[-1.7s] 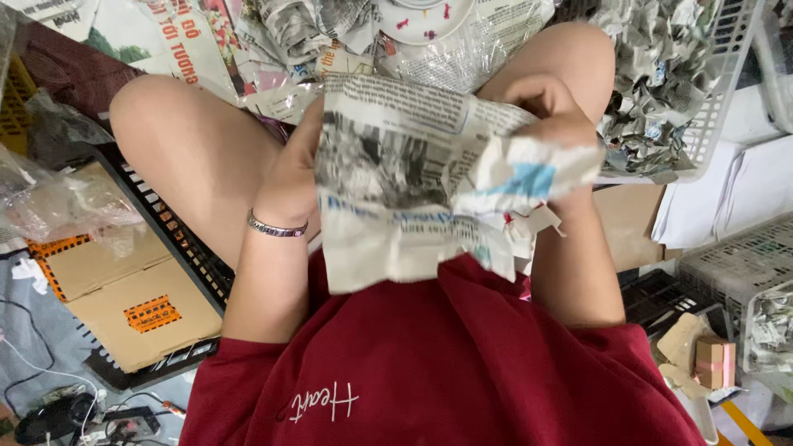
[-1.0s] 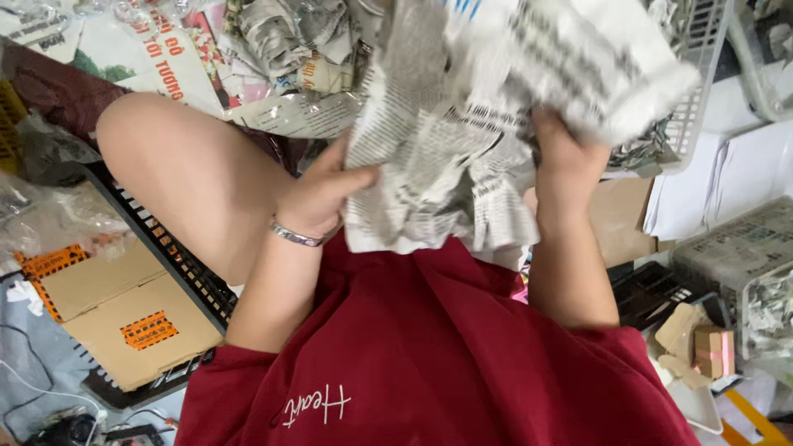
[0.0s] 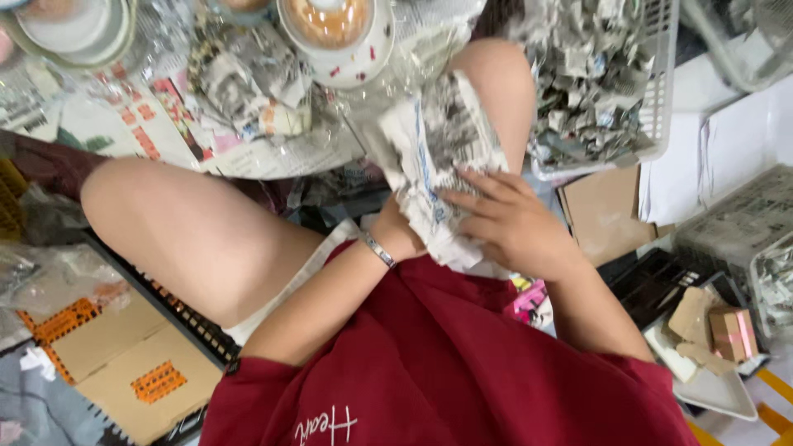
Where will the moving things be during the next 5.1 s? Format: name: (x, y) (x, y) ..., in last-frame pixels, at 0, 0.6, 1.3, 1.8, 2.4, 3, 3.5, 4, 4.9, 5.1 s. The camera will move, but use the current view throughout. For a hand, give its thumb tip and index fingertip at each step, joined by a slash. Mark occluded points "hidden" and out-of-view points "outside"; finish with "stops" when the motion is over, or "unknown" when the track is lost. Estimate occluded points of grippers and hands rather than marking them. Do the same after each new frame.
crumpled newspaper sheet: (444, 161) (439, 176) (425, 181) (444, 168) (394, 143) (384, 210) (408, 143) (406, 163) (319, 202) (310, 200)
left hand: (453, 217)/(458, 191) (458, 237)/(460, 212) (435, 224)/(411, 168) (446, 252)/(441, 172) (380, 201)/(385, 190) (402, 228)/(401, 214) (365, 201)/(322, 132) (377, 218)/(384, 196) (317, 200)/(305, 182) (305, 199)/(302, 177)
right hand: (481, 248)/(463, 234) (438, 197)/(414, 168) (429, 204)/(419, 140) (469, 177)/(470, 156) (440, 187)/(523, 122) (395, 228)/(384, 186) (423, 165)/(417, 139) (426, 187)/(414, 157) (383, 210)/(364, 119) (340, 217)/(325, 163)

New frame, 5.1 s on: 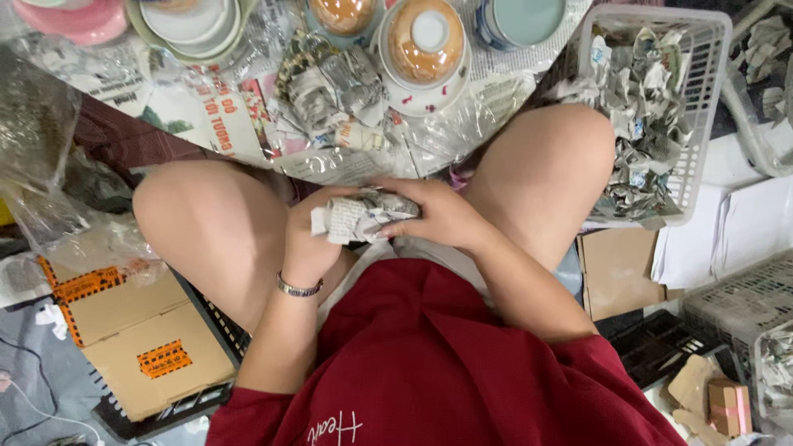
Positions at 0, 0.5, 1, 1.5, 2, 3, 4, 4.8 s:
crumpled newspaper sheet: (363, 216) (372, 217) (346, 189) (277, 116) (289, 100) (306, 98) (306, 88) (302, 72)
left hand: (360, 215)/(360, 194) (363, 239)/(361, 181) (289, 192)/(314, 163) (291, 142)/(264, 114) (261, 112)/(270, 87) (302, 127)/(276, 107) (318, 118)/(279, 79) (313, 99)/(275, 63)
right hand: (388, 235)/(381, 183) (397, 213)/(383, 202) (364, 169)/(341, 149) (345, 137)/(316, 107) (332, 133)/(334, 100) (329, 159)/(314, 111) (330, 152)/(316, 100) (321, 127)/(309, 79)

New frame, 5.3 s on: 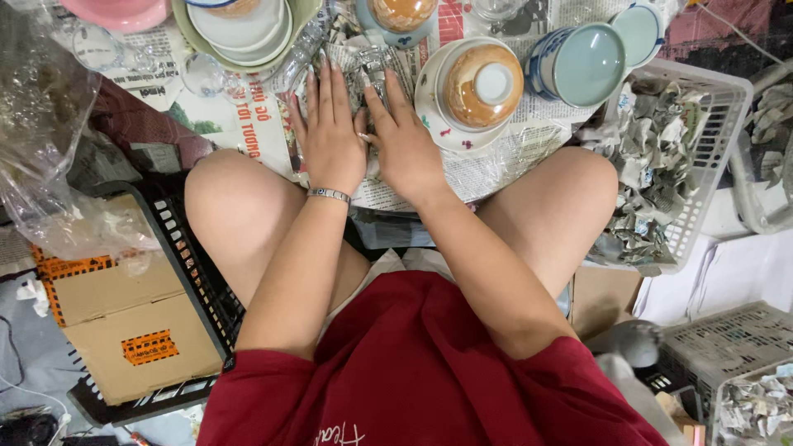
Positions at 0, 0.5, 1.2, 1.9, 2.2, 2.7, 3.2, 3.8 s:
left hand: (361, 111)/(334, 67) (362, 138)/(348, 86) (362, 142)/(346, 89) (362, 146)/(348, 96) (356, 131)/(350, 87) (359, 139)/(349, 88) (360, 146)/(353, 106) (362, 144)/(346, 101)
right hand: (371, 139)/(371, 86) (373, 135)/(373, 85) (369, 138)/(369, 84) (373, 147)/(371, 107) (374, 142)/(368, 102) (369, 140)/(367, 99) (362, 134)/(362, 96) (370, 136)/(366, 89)

